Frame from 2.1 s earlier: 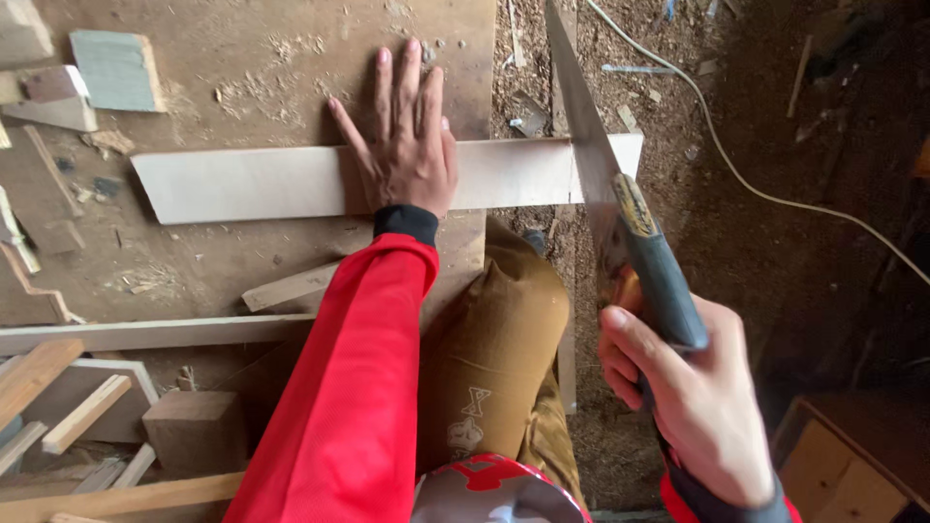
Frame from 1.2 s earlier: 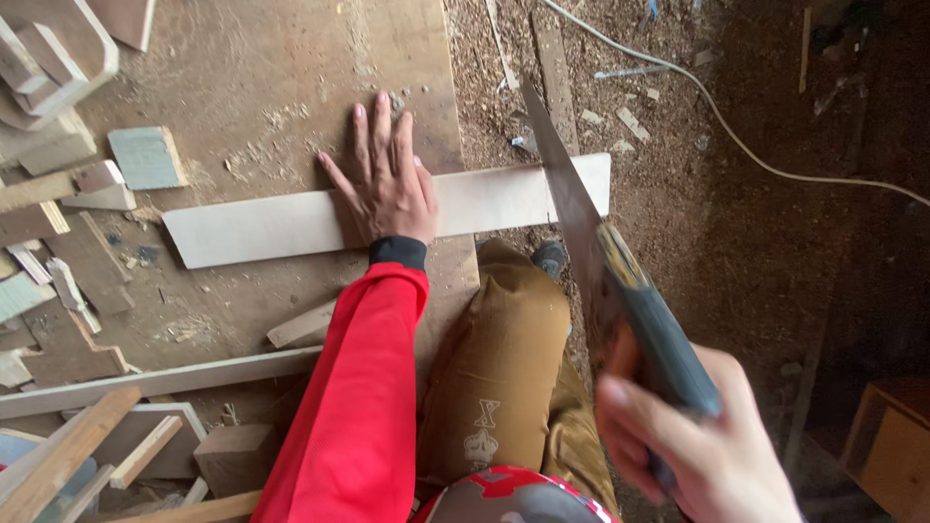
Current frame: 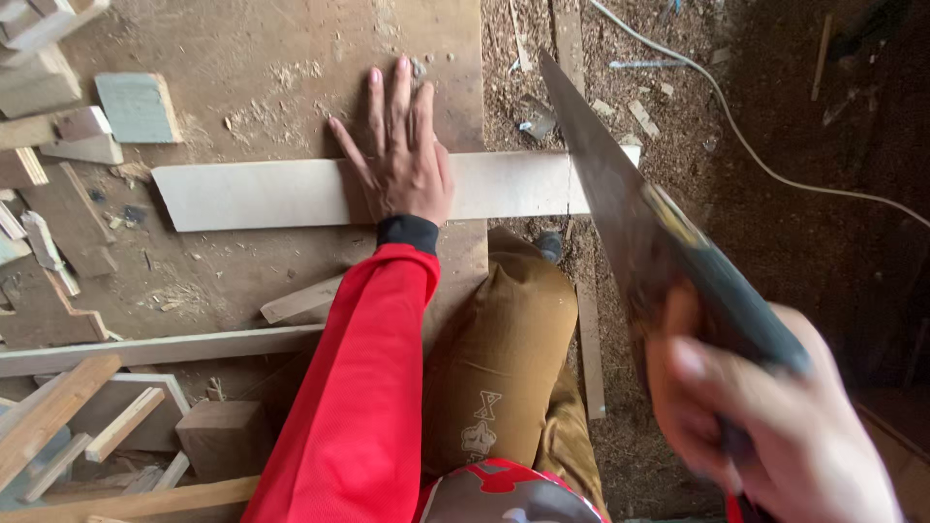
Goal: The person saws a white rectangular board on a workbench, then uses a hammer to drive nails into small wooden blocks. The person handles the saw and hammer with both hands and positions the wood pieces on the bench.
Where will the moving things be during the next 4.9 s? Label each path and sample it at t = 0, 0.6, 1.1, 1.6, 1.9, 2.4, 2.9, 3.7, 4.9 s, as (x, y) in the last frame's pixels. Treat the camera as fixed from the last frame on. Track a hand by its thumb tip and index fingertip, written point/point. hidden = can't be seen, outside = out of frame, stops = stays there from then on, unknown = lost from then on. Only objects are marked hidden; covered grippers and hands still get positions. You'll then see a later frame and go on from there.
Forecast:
hand saw: (639, 225) (604, 195) (608, 175) (634, 216) (613, 170) (636, 224) (653, 253) (658, 263) (620, 137)
left hand: (422, 136)/(428, 85) (423, 135)/(425, 80) (424, 134)/(428, 84) (426, 132)/(428, 78) (427, 136)/(429, 81) (423, 126)/(430, 74) (433, 127)/(434, 80) (434, 135)/(438, 85) (418, 123)/(398, 125)
right hand: (669, 341)/(673, 344) (597, 316)/(604, 317) (615, 289)/(626, 300) (637, 334)/(648, 343) (616, 292)/(622, 304) (643, 318)/(642, 332) (683, 362)/(675, 380) (669, 305)/(674, 340) (657, 204)/(672, 214)

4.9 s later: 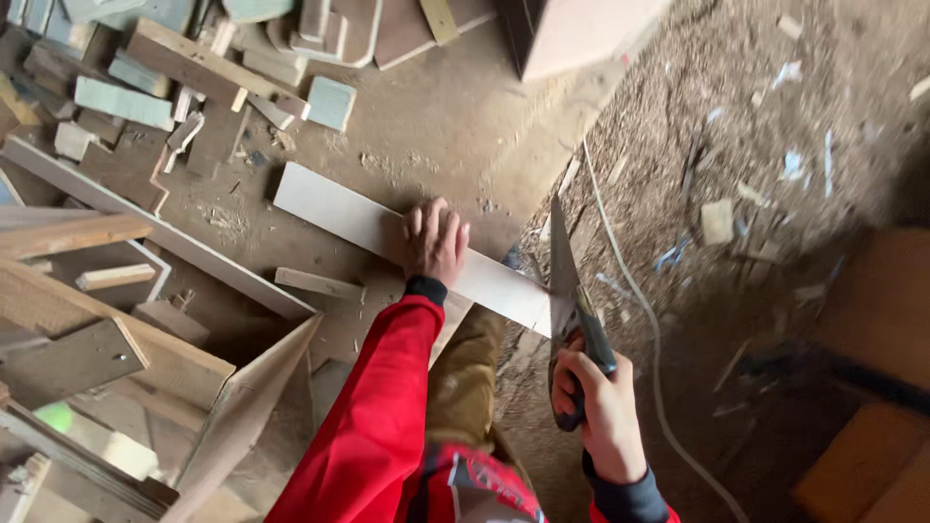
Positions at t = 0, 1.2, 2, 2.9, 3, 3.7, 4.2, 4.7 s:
hand saw: (567, 305) (763, 135) outside (512, 68) (492, 66) (422, 37) (424, 32) (426, 41)
long white board: (429, 253) (627, 324) (609, 278) (430, 223) (426, 224) (428, 273) (420, 306) (407, 301)
left hand: (467, 224)/(455, 217) (668, 313)/(622, 270) (669, 261)/(554, 265) (447, 219)/(399, 182) (451, 225)/(396, 192) (443, 292)/(391, 273) (438, 315)/(378, 297) (425, 297)/(375, 296)
right hand: (565, 350)/(570, 360) (904, 111)/(880, 116) outside/(901, 45) (573, 136)/(588, 129) (566, 136)/(577, 127) (507, 120)/(510, 108) (513, 95)/(523, 83) (514, 98)/(527, 92)

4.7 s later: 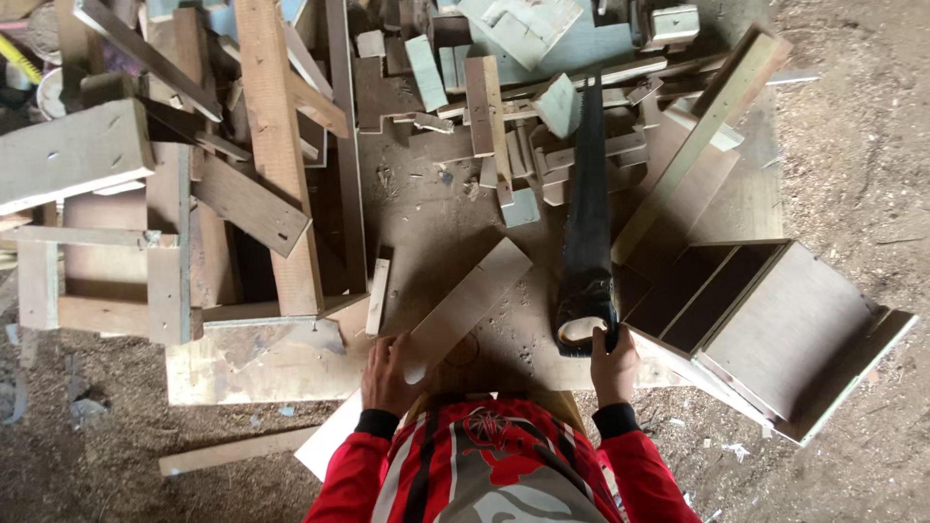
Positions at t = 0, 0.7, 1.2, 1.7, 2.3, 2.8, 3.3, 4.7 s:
long white board: (417, 356) (463, 346) (481, 331) (488, 336) stops
left hand: (432, 371)/(408, 336) (474, 363)/(444, 332) (506, 358)/(472, 340) (744, 396)/(658, 361) (767, 350)/(675, 340) (789, 258)/(734, 268) (773, 254)/(728, 262) outside
right hand: (600, 331)/(609, 335) (574, 353)/(574, 325) (920, 354)/(915, 336) (798, 298)/(780, 240) (761, 272)/(719, 243) (777, 256)/(741, 247) (839, 109)/(816, 95) outside

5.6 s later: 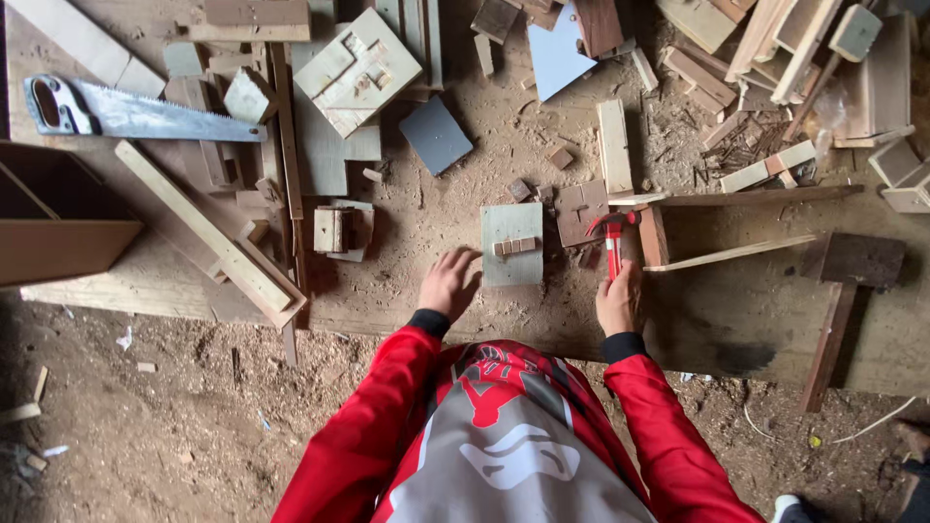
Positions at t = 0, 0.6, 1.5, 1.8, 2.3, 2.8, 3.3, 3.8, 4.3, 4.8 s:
red claw hammer: (613, 250) (591, 265) (463, 295) (432, 322) (533, 307) (602, 266) (626, 277) (680, 328) (778, 297) (833, 280)
small stack of nailed wood blocks: (341, 230) (341, 230) (341, 230) (349, 228) (421, 276) (451, 286) (451, 257) (403, 247) (397, 255) (397, 255)
left hand: (480, 274)/(478, 251) (463, 259)/(463, 248) (344, 274)/(338, 254) (340, 237)/(307, 195) (413, 286)/(397, 250) (468, 299)/(447, 264) (456, 267)/(453, 230) (421, 259)/(408, 231) (728, 143)/(733, 129) (705, 164)/(728, 150)
right hand: (608, 277)/(624, 259) (583, 273)/(594, 284) (472, 304)/(487, 309) (442, 333)/(458, 339) (532, 331)/(544, 325) (591, 295)/(601, 284) (616, 299)/(624, 298) (659, 339)/(663, 347) (741, 308)/(749, 314) (797, 295)/(805, 304)

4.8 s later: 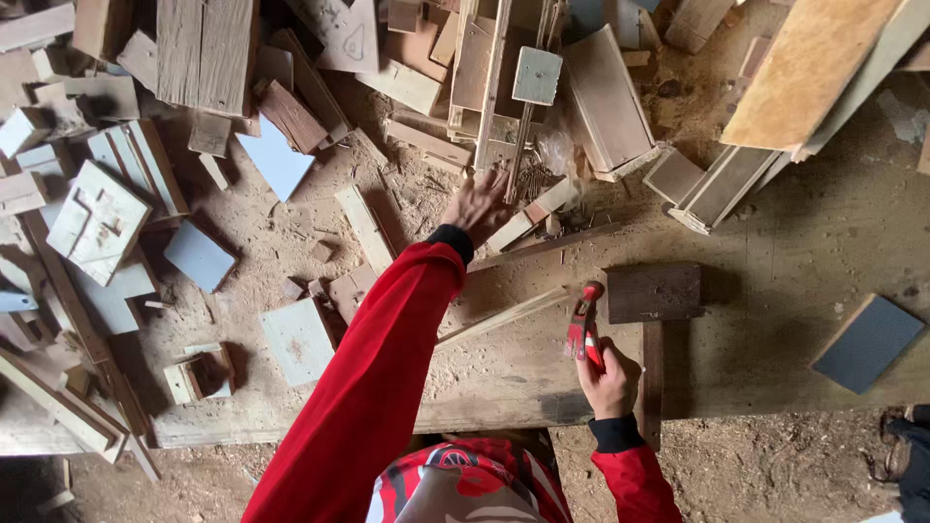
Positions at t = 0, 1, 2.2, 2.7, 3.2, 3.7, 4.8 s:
red claw hammer: (589, 338) (586, 340) (394, 387) (329, 412) (333, 400) (339, 404) (347, 353)
bunch of small nails: hidden hidden (201, 405) (145, 430) (143, 448) stops
left hand: (488, 212)/(512, 190) (490, 171)/(510, 167) (293, 355)/(295, 344) (256, 367)/(259, 359) (234, 376)/(232, 374) (243, 363)/(235, 362) (273, 367)/(254, 348)
right hand: (580, 347)/(592, 353) (581, 355)/(590, 355) (381, 401)/(393, 406) (321, 426)/(340, 431) (330, 422)/(353, 425) (335, 424)/(360, 426) (342, 371)/(354, 361)

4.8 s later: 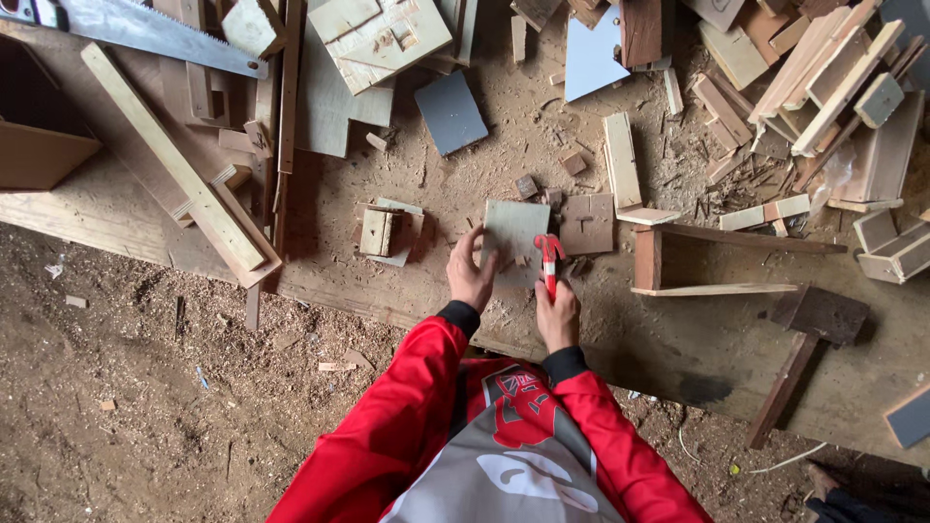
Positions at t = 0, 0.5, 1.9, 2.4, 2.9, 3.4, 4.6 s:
red claw hammer: (549, 269) (570, 285) (549, 287) (552, 282) (549, 294) (577, 307) (579, 305)
pale green square wood piece: (514, 241) (521, 276) (521, 276) (521, 276) (519, 269) (536, 298) (522, 301)
bunch of small nails: (504, 256) (504, 256) (504, 256) (504, 256) (493, 260) (516, 288) hidden
left hand: (497, 252)/(484, 226) (477, 273)/(482, 265) (500, 250)/(499, 244) (499, 252)/(505, 237) (501, 251)/(505, 241) (501, 300)/(501, 292) (492, 311)/(493, 305)
right hand: (543, 283)/(546, 279) (558, 300)/(565, 313) (541, 306)/(546, 323) (546, 304)/(547, 303) (539, 315)/(541, 311) (565, 317)/(575, 314) (549, 325)/(564, 320)

